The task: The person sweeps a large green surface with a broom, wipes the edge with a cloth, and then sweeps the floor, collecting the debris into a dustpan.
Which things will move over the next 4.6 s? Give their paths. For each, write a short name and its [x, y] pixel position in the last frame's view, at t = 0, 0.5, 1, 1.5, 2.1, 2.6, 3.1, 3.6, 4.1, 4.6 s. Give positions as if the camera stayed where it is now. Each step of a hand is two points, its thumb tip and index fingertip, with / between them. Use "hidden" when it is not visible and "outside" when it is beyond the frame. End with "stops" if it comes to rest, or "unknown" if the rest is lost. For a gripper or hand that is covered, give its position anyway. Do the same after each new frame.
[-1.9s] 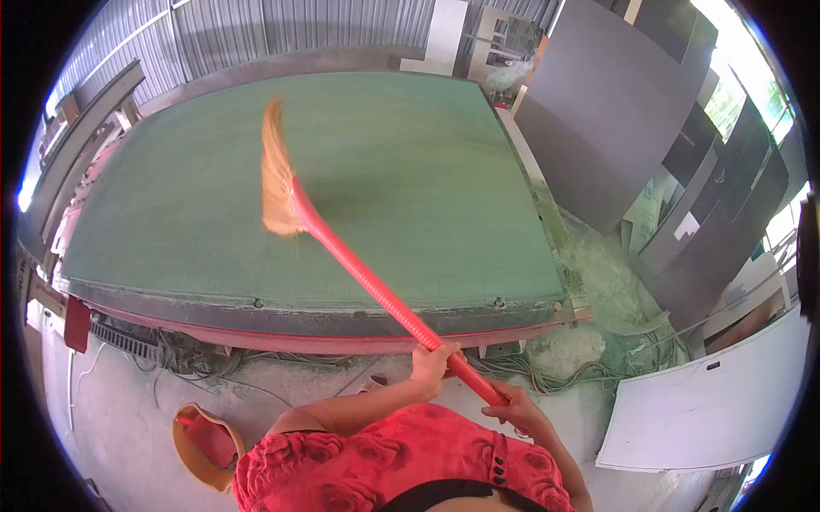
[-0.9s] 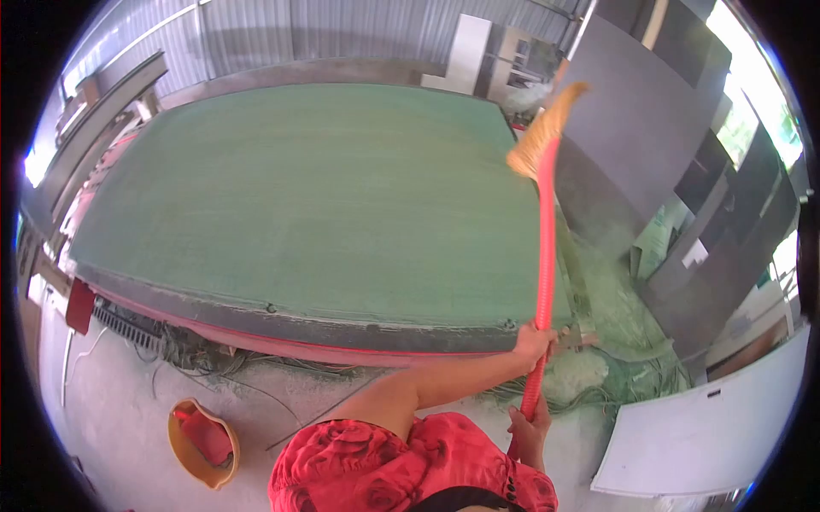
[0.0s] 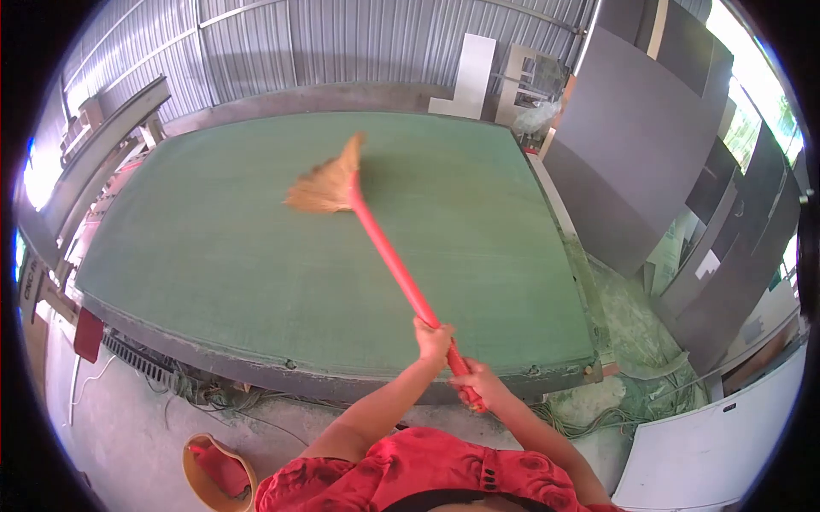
straw broom with red handle: [382, 244] [566, 264] [552, 228] [431, 275] [623, 317] [510, 226] [350, 207] [523, 217] [579, 235] [494, 231]
left hand: [450, 327]/[430, 317] [560, 342]/[553, 327] [556, 345]/[547, 328] [496, 365]/[477, 357] [608, 374]/[601, 366] [541, 322]/[526, 302] [415, 284]/[392, 267] [525, 280]/[517, 265] [575, 301]/[566, 286] [529, 306]/[512, 297]
right hand: [451, 380]/[453, 369] [524, 375]/[532, 369] [519, 408]/[529, 388] [504, 455]/[505, 428] [554, 442]/[568, 431] [509, 417]/[519, 394] [414, 333]/[412, 314] [498, 301]/[505, 297] [542, 342]/[551, 334] [528, 391]/[530, 371]

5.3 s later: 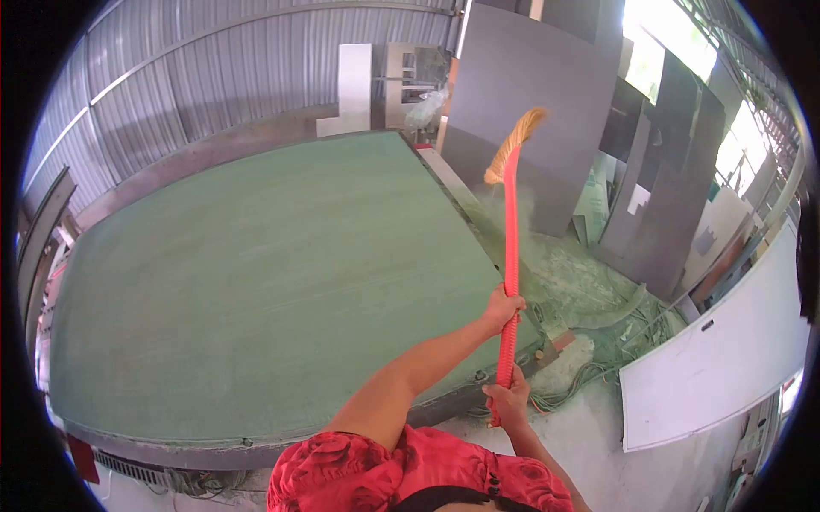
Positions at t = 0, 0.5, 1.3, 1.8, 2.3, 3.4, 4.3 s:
straw broom with red handle: [511, 230] [270, 194] [359, 188] [443, 173] [270, 145] [411, 148] [202, 192]
left hand: [523, 303]/[515, 292] [328, 243]/[312, 234] [370, 267]/[348, 249] [347, 325]/[327, 285] [346, 325]/[326, 283] unknown
right hand: [488, 387]/[497, 369] [342, 320]/[344, 302] [387, 253]/[390, 253] [432, 229]/[439, 227] [301, 222]/[305, 212] [398, 175]/[402, 175] [255, 208]/[257, 209]

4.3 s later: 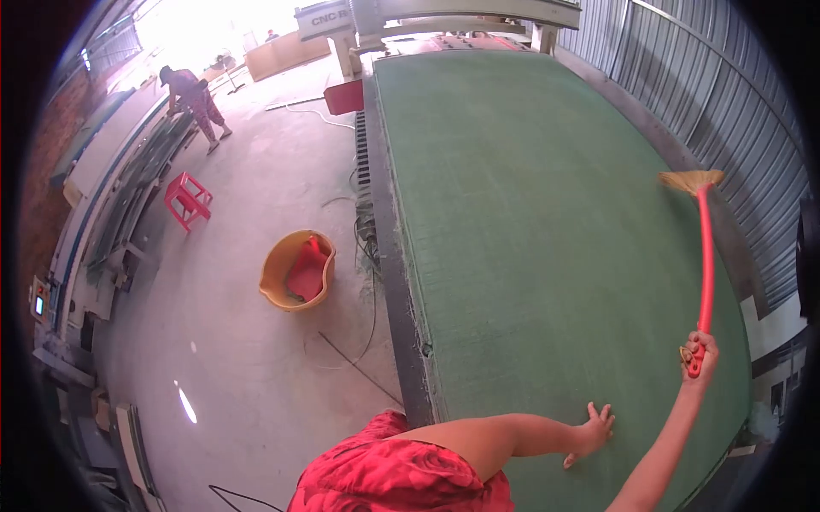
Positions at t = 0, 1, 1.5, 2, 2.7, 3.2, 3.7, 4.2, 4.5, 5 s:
straw broom with red handle: [707, 243] hidden [729, 461] outside [759, 392] [738, 355] hidden hidden outside hidden
right hand: [703, 331]/[701, 332] [696, 506]/[695, 508] outside outside [701, 453]/[711, 441] [704, 406]/[703, 404] [694, 506]/[693, 508] outside outside outside

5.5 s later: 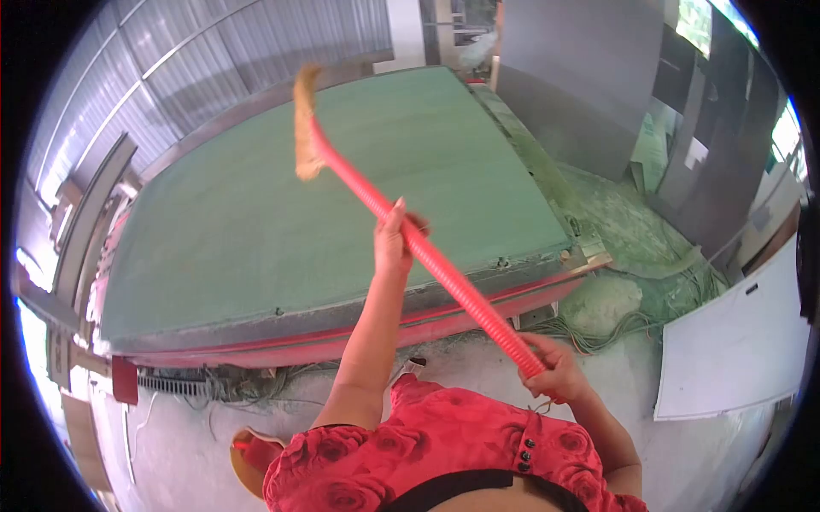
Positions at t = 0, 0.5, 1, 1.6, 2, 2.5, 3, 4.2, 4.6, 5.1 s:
straw broom with red handle: [365, 192] [378, 259] [590, 232] [458, 238] [437, 297] [589, 261] [230, 283] [349, 188] [228, 179] [120, 285]
left hand: [399, 203]/[405, 207] [435, 282]/[431, 287] [456, 326]/[455, 332] [458, 294]/[466, 299] [439, 345]/[437, 340] [375, 387]/[378, 381] [262, 401]/[271, 391] [206, 258]/[215, 242] [75, 307]/[76, 299] [71, 314]/[70, 303]
right hand: [529, 384]/[517, 337] [464, 357]/[456, 327] [594, 312]/[599, 294] [532, 379]/[526, 336] [514, 404]/[506, 370] [584, 327]/[591, 303] [288, 377]/[288, 341] [359, 243]/[366, 229] [238, 247]/[248, 227] [134, 310]/[138, 296]

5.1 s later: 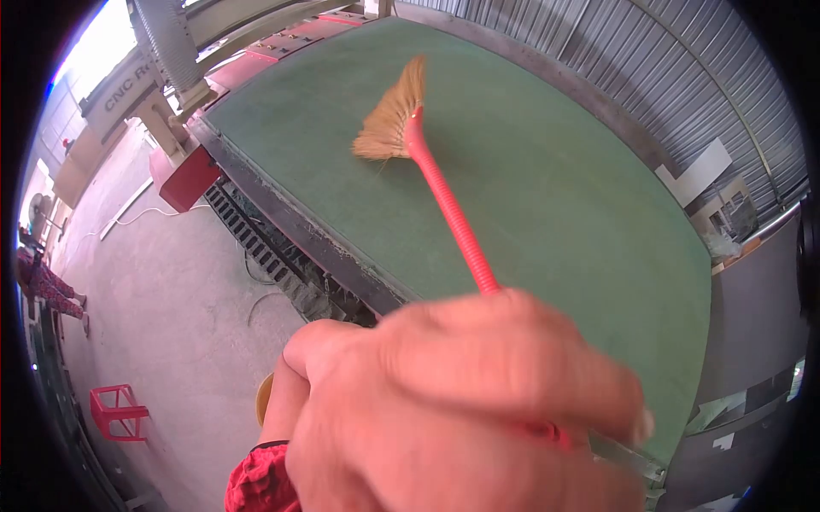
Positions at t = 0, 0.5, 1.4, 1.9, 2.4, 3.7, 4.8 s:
straw broom with red handle: [445, 200] [621, 284] [563, 153] [361, 123] [600, 205] [327, 59] [553, 85]
left hand: [464, 386]/[507, 321] [519, 279]/[523, 260] [559, 248]/[551, 227] [395, 158]/[382, 154] [373, 206]/[350, 174] stops
right hand: [489, 327]/[489, 283] [603, 347]/[610, 329] [570, 285]/[576, 247] [430, 259]/[427, 233] [576, 269]/[584, 268] [357, 90]/[357, 90] [534, 96]/[537, 99]

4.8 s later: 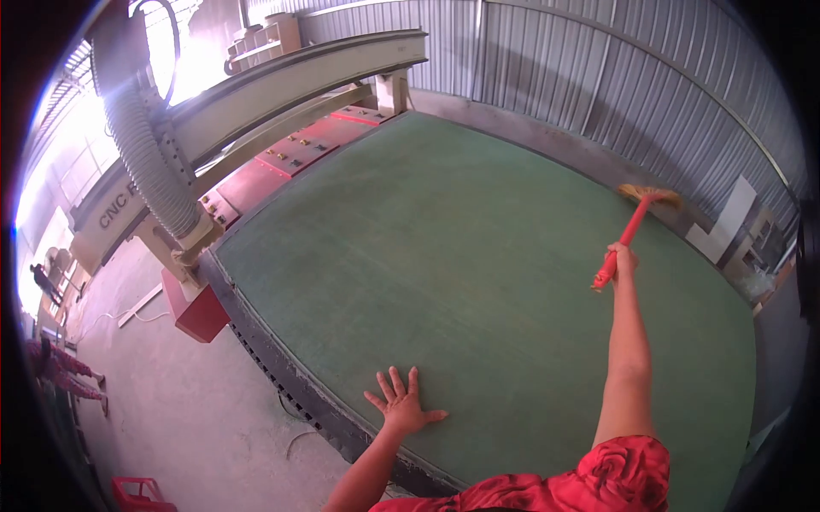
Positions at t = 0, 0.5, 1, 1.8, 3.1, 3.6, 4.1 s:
straw broom with red handle: [633, 225] [557, 272] [669, 372] hidden [707, 313] [762, 371] [778, 387]
left hand: [446, 417]/[410, 370] [447, 422]/[412, 373] [444, 422]/[416, 377] [573, 511]/[567, 475] outside/[572, 472] stops
right hand: [612, 244]/[615, 246] [568, 349]/[560, 336] [651, 438]/[647, 427] unknown

